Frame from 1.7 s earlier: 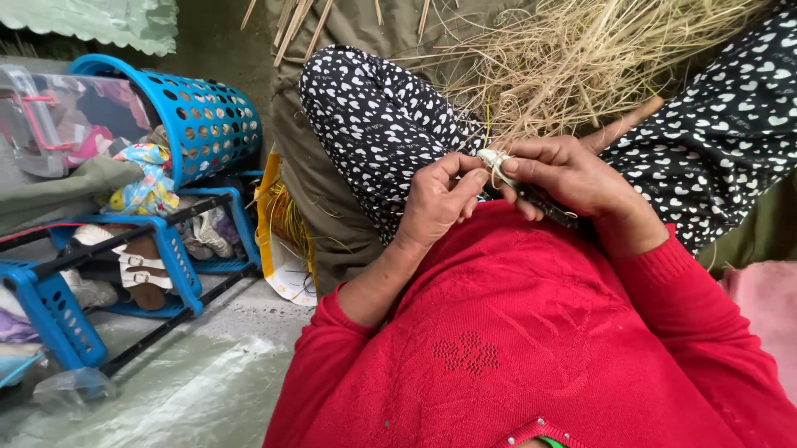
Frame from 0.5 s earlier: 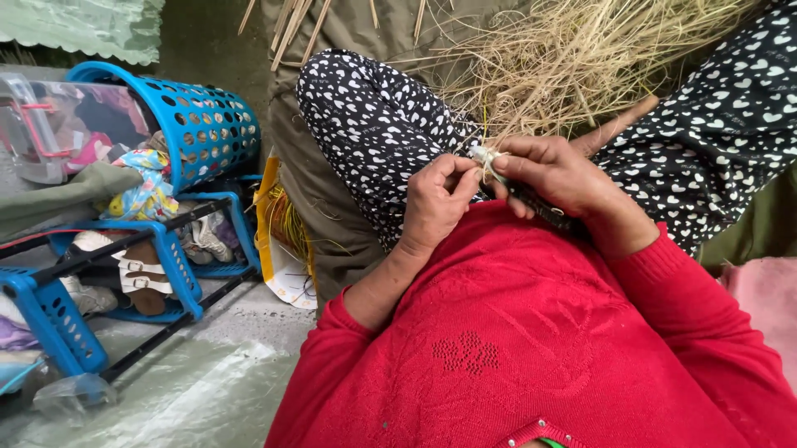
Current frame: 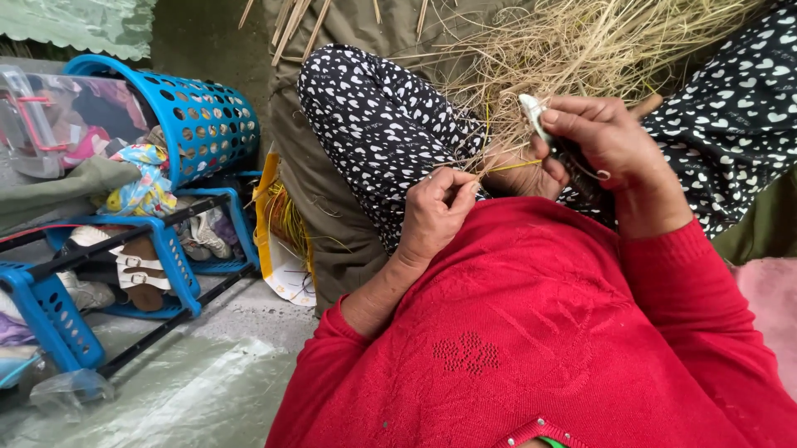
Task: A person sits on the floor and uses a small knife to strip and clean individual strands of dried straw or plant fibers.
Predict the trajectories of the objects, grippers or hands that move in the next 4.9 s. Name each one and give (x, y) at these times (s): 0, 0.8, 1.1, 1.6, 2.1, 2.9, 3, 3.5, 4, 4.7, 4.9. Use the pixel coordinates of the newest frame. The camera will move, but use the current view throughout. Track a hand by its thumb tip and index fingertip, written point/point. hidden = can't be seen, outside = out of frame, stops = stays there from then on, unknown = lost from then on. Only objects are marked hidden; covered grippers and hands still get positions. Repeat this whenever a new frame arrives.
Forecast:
small knife with dark handle: (557, 146) (555, 136) (589, 131) (548, 158) (585, 128) (559, 147) (546, 159) (618, 114) (744, 72) (543, 149) (538, 149)
long thin straw strip: (554, 90) (557, 76) (557, 88) (555, 84) (557, 100) (550, 89) (554, 86) (568, 96) (544, 99) (530, 97) (532, 84)
left hand: (474, 185)/(476, 181) (478, 164)/(490, 150) (472, 185)/(478, 179) (479, 177)/(484, 173) (455, 203)/(459, 200) (467, 185)/(473, 182) (469, 182)/(475, 179) (456, 203)/(460, 200) (407, 213)/(411, 209) (438, 195)/(443, 193) (451, 181)/(457, 173)
right hand: (549, 115)/(535, 113) (547, 110)/(525, 93) (576, 86)/(555, 75) (540, 129)/(527, 133) (574, 96)/(563, 96) (551, 111)/(540, 116) (538, 122)/(529, 129) (606, 72)/(597, 73) (761, 10)/(764, 6) (531, 109)/(514, 100) (524, 111)/(513, 112)

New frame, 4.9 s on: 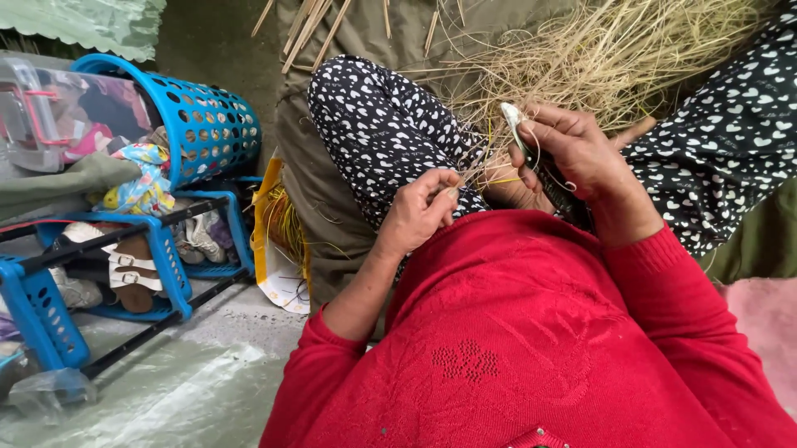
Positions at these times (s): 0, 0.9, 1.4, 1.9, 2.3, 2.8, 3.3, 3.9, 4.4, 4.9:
small knife with dark handle: (539, 162) (542, 174) (603, 132) (633, 118) (512, 184) (545, 166) (628, 130) (619, 134) (580, 163) (654, 108)
long thin straw strip: (536, 100) (572, 85) (574, 106) (529, 94) (556, 81) (559, 95) (581, 101) (23, 129) (420, 94) (602, 75)
left hand: (454, 190)/(460, 182) (481, 178)/(490, 179) (460, 212)/(467, 209) (451, 189)/(457, 181) (477, 168)/(477, 164) (463, 180)/(464, 177) (426, 189)/(431, 181) (79, 130)/(72, 105) (484, 77)/(486, 78) (432, 154)/(434, 150)
right hand: (527, 125)/(516, 126) (535, 146)/(520, 149) (594, 99)/(584, 105) (631, 83)/(614, 59) (503, 159)/(486, 155) (539, 135)/(529, 141) (621, 80)/(605, 82) (627, 65)/(618, 55) (564, 116)/(546, 99) (671, 50)/(652, 47)

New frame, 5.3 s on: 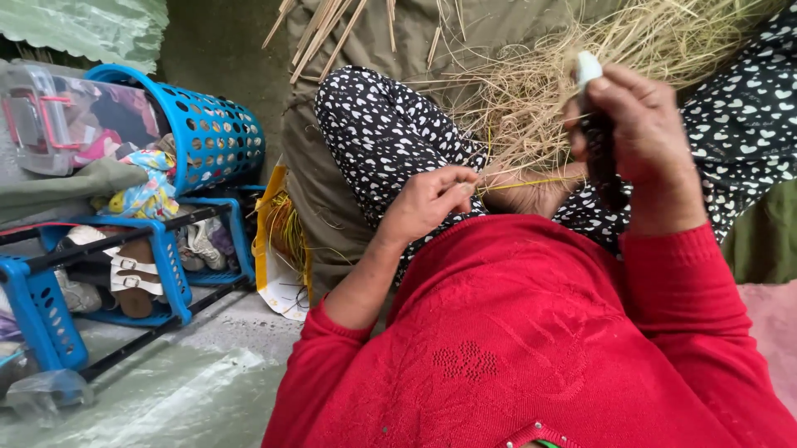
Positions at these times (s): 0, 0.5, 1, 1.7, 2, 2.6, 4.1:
small knife with dark handle: (598, 131) (534, 172) (569, 145) (708, 66) (559, 157) (550, 161) (539, 179)
long thin straw strip: (592, 97) (573, 78) (562, 96) (545, 111) (538, 72) (566, 88) (579, 91)
left hand: (467, 190)/(478, 182) (491, 160)/(495, 160) (464, 190)/(468, 186) (419, 205)/(418, 207) (461, 160)/(465, 160) (471, 166)/(471, 167) (487, 170)/(495, 159)
right hand: (592, 85)/(573, 69) (523, 140)/(511, 145) (557, 112)/(542, 103) outside/(717, 2) (555, 121)/(537, 110) (539, 121)/(532, 128) (531, 149)/(513, 150)

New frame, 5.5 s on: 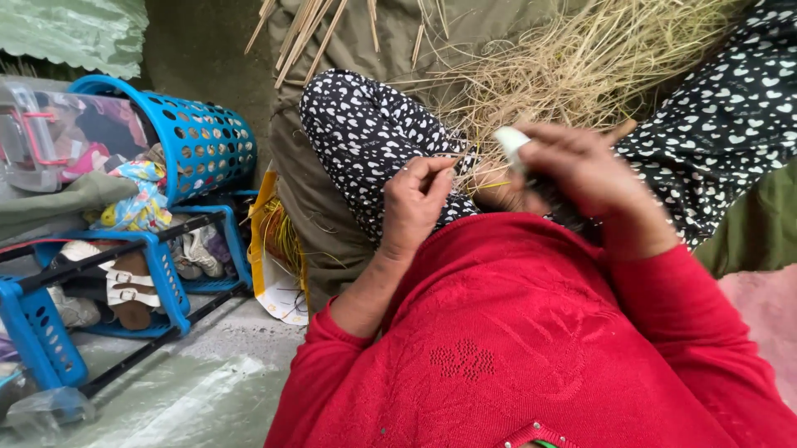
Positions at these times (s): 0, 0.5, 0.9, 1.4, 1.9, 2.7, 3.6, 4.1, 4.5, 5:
small knife with dark handle: (539, 182) (551, 160) (629, 121) (678, 113) (572, 145) (542, 169) (546, 162) (519, 181) (518, 181) (549, 151)
long thin straw strip: (542, 85) (543, 96) (561, 96) (460, 74) (561, 100) (553, 88) (510, 74) (541, 82) (542, 85) (544, 89)
left hand: (448, 174)/(452, 165) (445, 179)/(451, 171) (405, 192)/(411, 178) (414, 171)/(416, 160) (464, 182)/(468, 177) (480, 174)/(484, 167) (445, 173)/(452, 169) (482, 160)/(486, 155) (479, 165)/(483, 164) (470, 180)/(475, 175)
right hand: (532, 145)/(513, 128) (540, 118)/(536, 129) (626, 70)/(602, 62) (672, 70)/(662, 82) (559, 102)/(546, 97) (525, 139)/(511, 136) (538, 124)/(520, 107) (501, 151)/(487, 148) (502, 154)/(492, 157) (531, 121)/(521, 123)

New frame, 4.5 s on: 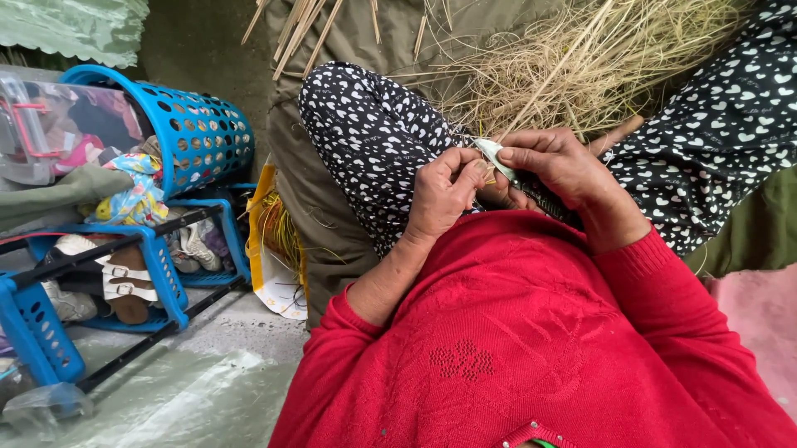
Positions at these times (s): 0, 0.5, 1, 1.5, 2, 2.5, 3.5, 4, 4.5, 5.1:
small knife with dark handle: (521, 180) (553, 149) (531, 169) (575, 135) (644, 105) (748, 86) (561, 140) (646, 98) (573, 135) (524, 179)
long thin straw strip: (548, 82) (550, 85) (542, 88) (544, 101) (541, 115) (428, 108) (523, 115) (527, 131) (544, 113) (525, 94)
left hand: (481, 164)/(485, 162) (472, 178)/(477, 173) (473, 174)/(477, 169) (442, 210)/(448, 206) (390, 231)/(396, 225) (342, 221)/(348, 217) (415, 225)/(423, 224) (373, 249)/(381, 249) (434, 211)/(443, 204) (449, 172)/(451, 172)
right hand: (505, 152)/(495, 155) (535, 119)/(524, 120) (516, 139)/(507, 142) (561, 101)/(548, 100) (633, 54)/(617, 49) (762, 12)/(745, 25) (543, 108)/(533, 111) (634, 48)/(616, 41) (565, 94)/(557, 98) (511, 140)/(494, 127)

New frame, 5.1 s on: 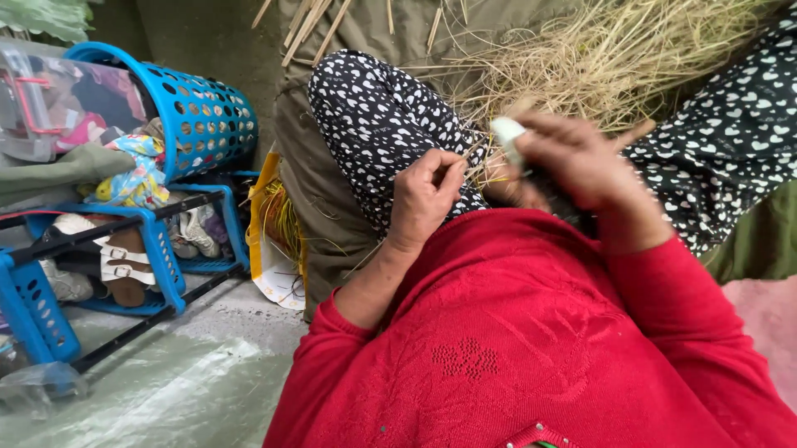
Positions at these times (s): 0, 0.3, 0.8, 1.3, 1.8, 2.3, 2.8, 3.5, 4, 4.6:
small knife with dark handle: (538, 175) (526, 173) (590, 136) (593, 148) (567, 144) (567, 144) (567, 144) (564, 147) (612, 161) (606, 135)
long thin straw strip: (542, 90) (546, 86) (554, 102) (504, 81) (562, 95) (566, 80) (594, 55) (218, 68) (385, 85) (613, 158)
left hand: (460, 167)/(462, 167) (466, 164)/(463, 166) (433, 186)/(441, 185) (444, 175)/(452, 167) (479, 163)/(484, 148) (492, 166)/(493, 155) (469, 137)/(471, 132) (184, 101)/(168, 74) (375, 36)/outside (514, 134)/(518, 131)
right hand: (526, 136)/(509, 123) (508, 134)/(501, 144) (580, 91)/(564, 90) (602, 100)/(590, 82) (531, 134)/(532, 119) (518, 132)/(519, 143) (532, 132)/(526, 137) (563, 123)/(581, 93) (624, 108)/(617, 88) (607, 86)/(589, 56)

